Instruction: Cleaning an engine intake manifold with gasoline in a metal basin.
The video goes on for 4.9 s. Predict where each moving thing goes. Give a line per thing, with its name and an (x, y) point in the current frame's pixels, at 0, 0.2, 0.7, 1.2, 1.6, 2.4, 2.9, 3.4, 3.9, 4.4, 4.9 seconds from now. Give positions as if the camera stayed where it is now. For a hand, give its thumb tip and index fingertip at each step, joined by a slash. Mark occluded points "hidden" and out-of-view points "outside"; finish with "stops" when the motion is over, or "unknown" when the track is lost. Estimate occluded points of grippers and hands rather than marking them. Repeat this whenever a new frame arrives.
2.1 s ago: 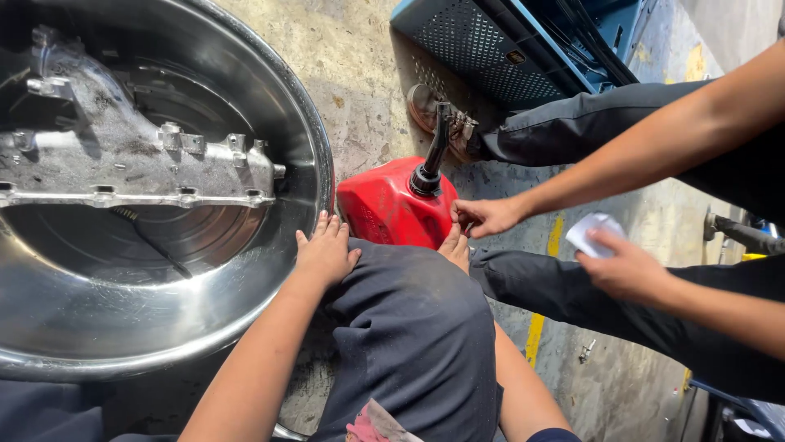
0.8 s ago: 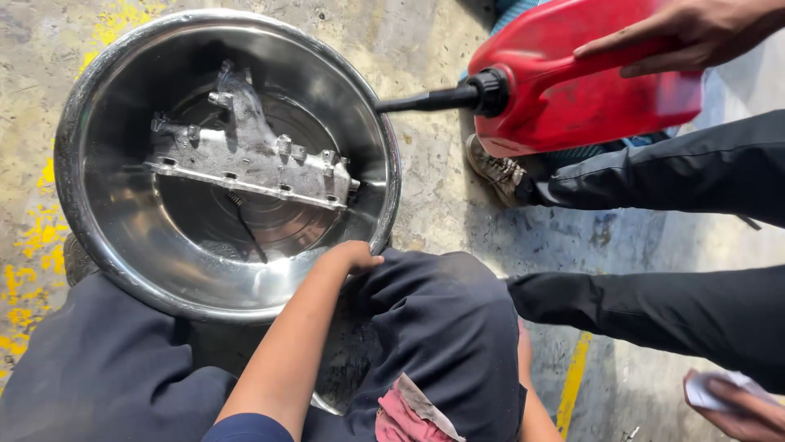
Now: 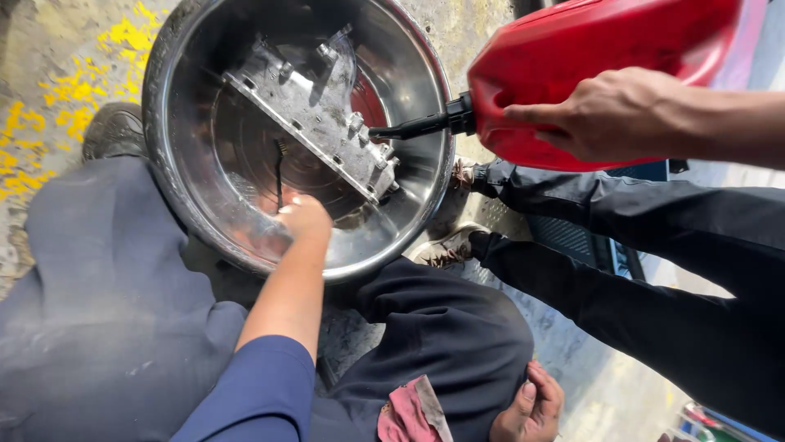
left hand: (316, 212)/(298, 198) (295, 213)/(275, 198) (297, 204)/(276, 184) (300, 210)/(279, 194) (302, 213)/(278, 196) (301, 210)/(279, 197) (301, 210)/(280, 199) (301, 208)/(280, 198) (305, 205)/(283, 197) (305, 209)/(283, 203) (318, 211)/(299, 207)
right hand: (530, 385)/(534, 371) (524, 382)/(529, 372) (512, 378)/(523, 372) (511, 380)/(522, 373) (510, 383)/(521, 377) (511, 381)/(525, 374) (508, 375)/(521, 371) (509, 378)/(523, 372) (497, 381)/(508, 373) (496, 382)/(506, 376) (501, 392)/(515, 388)

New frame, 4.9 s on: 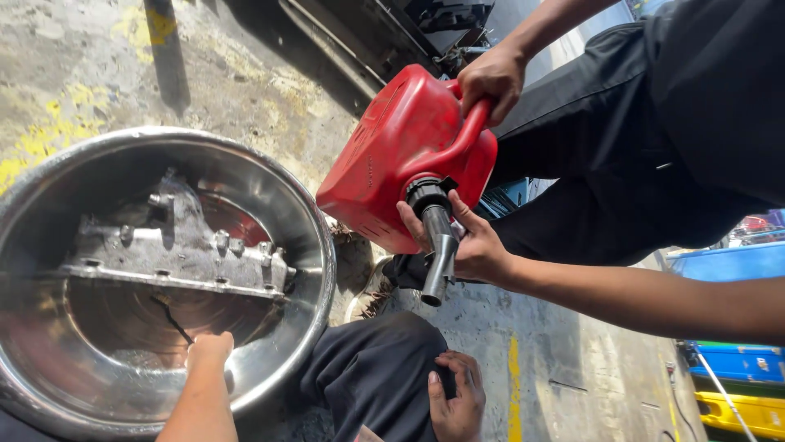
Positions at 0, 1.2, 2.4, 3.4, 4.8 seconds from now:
small black-handled wire brush: (179, 328) (181, 324) (184, 330) (172, 340) (170, 346)
left hand: (222, 335)/(204, 342) (226, 332)/(212, 340) (228, 337)/(222, 345) (218, 351)/(206, 360) (218, 349)/(203, 358)
right hand: (434, 373)/(441, 362) (431, 366)/(438, 355) (424, 366)/(430, 355) (422, 360)/(426, 348) (424, 361)/(426, 347)

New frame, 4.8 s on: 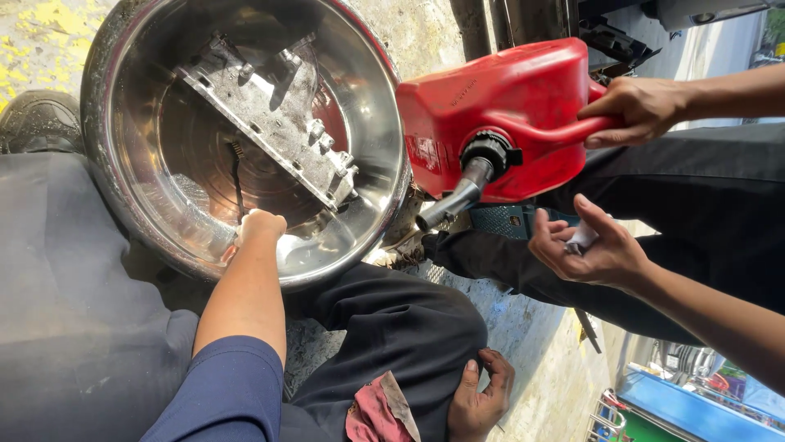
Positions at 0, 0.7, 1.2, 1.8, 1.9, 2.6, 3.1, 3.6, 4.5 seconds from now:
small black-handled wire brush: (238, 192) (226, 208) (233, 205) (242, 202) (242, 200) (242, 196) (239, 197) (241, 192) (242, 190)
left hand: (276, 221)/(257, 219) (274, 231)/(254, 232) (274, 234)/(256, 233) (275, 231)/(259, 234) (275, 230)/(259, 234) (278, 227)/(263, 230) (273, 227)/(260, 230) (271, 223)/(255, 226) (275, 221)/(264, 227)

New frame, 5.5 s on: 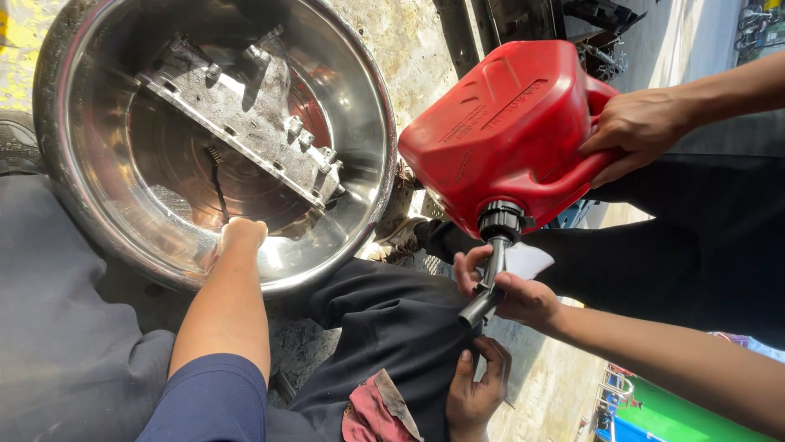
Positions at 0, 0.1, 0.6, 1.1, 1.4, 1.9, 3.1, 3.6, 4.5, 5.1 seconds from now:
small black-handled wire brush: (220, 194) (220, 192) (217, 198) (217, 196) (214, 196) (227, 192) (189, 171) (219, 113) (263, 146) (265, 130)
left hand: (256, 224)/(239, 228) (256, 225)/(239, 229) (257, 224)/(241, 228) (255, 222)/(240, 228) (253, 225)/(242, 230) (262, 213)/(246, 219) (201, 181)/(194, 185) (232, 135)/(219, 125) (275, 155)/(290, 157) (281, 157)/(281, 165)
right hand: (468, 351)/(478, 342) (468, 351)/(477, 342) (467, 353)/(473, 343) (468, 348)/(474, 338) (466, 344)/(472, 334) (469, 92)/(480, 93) (474, 351)/(485, 347) (482, 374)/(498, 370) (488, 361)/(502, 362) (489, 365)/(503, 364)

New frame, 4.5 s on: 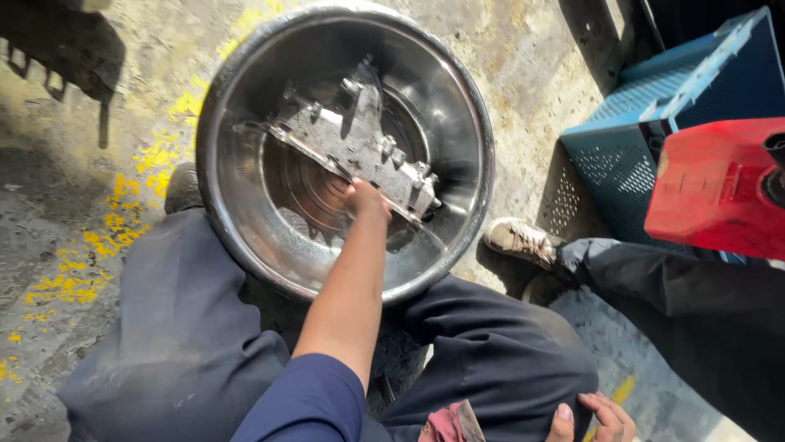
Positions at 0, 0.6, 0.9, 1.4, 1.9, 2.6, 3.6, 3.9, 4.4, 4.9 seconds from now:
small black-handled wire brush: (345, 176) (346, 162) (338, 166) (336, 170) (321, 195) (323, 177) (352, 173) (309, 159) (309, 140) (310, 142)
left hand: (355, 183)/(367, 184) (359, 184)/(360, 191) (347, 185)/(349, 194) (344, 180)/(345, 192) (322, 215)/(322, 210) (324, 183)/(328, 207) (348, 174)/(351, 196) (315, 145)/(323, 164) (343, 140)/(326, 148) (340, 143)/(330, 148)
right hand: (566, 402)/(585, 406) (567, 407)/(585, 409) (564, 408)/(586, 407) (559, 401)/(582, 395) (573, 413)/(597, 411) (423, 393)/(431, 346) (406, 189)/(422, 173) (402, 189)/(416, 180) (393, 179)/(394, 170) (395, 171)/(398, 150)

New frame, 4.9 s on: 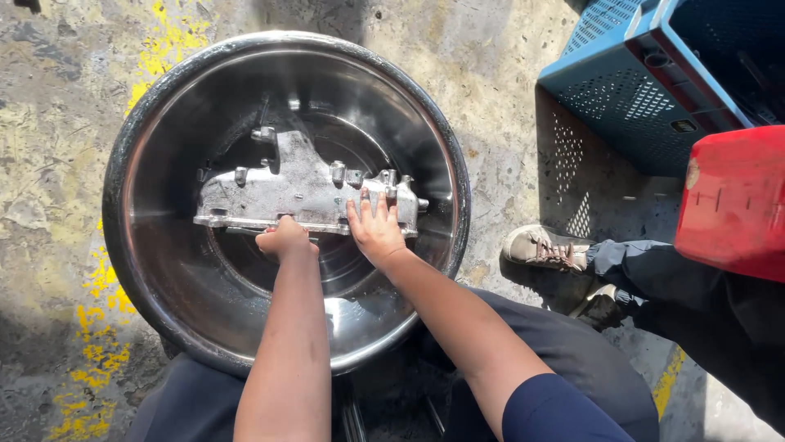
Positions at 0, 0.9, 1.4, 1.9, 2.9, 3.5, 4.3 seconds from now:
aluminum intake manifold: (304, 194) (306, 158) (315, 154) (313, 144) (321, 139) (317, 141) (314, 145)
small black-handled wire brush: (255, 231) (294, 179) (321, 186) (326, 182) (320, 183) (316, 182) (306, 184)
left hand: (289, 216)/(280, 225) (326, 191)/(308, 206) (340, 198)/(330, 211) (340, 193)/(326, 213) (339, 200)/(328, 211) (335, 199)/(325, 210) (329, 200)/(320, 208)
right hand: (361, 222)/(354, 199) (380, 229)/(376, 219) (380, 225)/(377, 211) (381, 229)/(392, 214) (350, 239)/(397, 197) (349, 240)/(394, 199) (346, 239)/(390, 201)

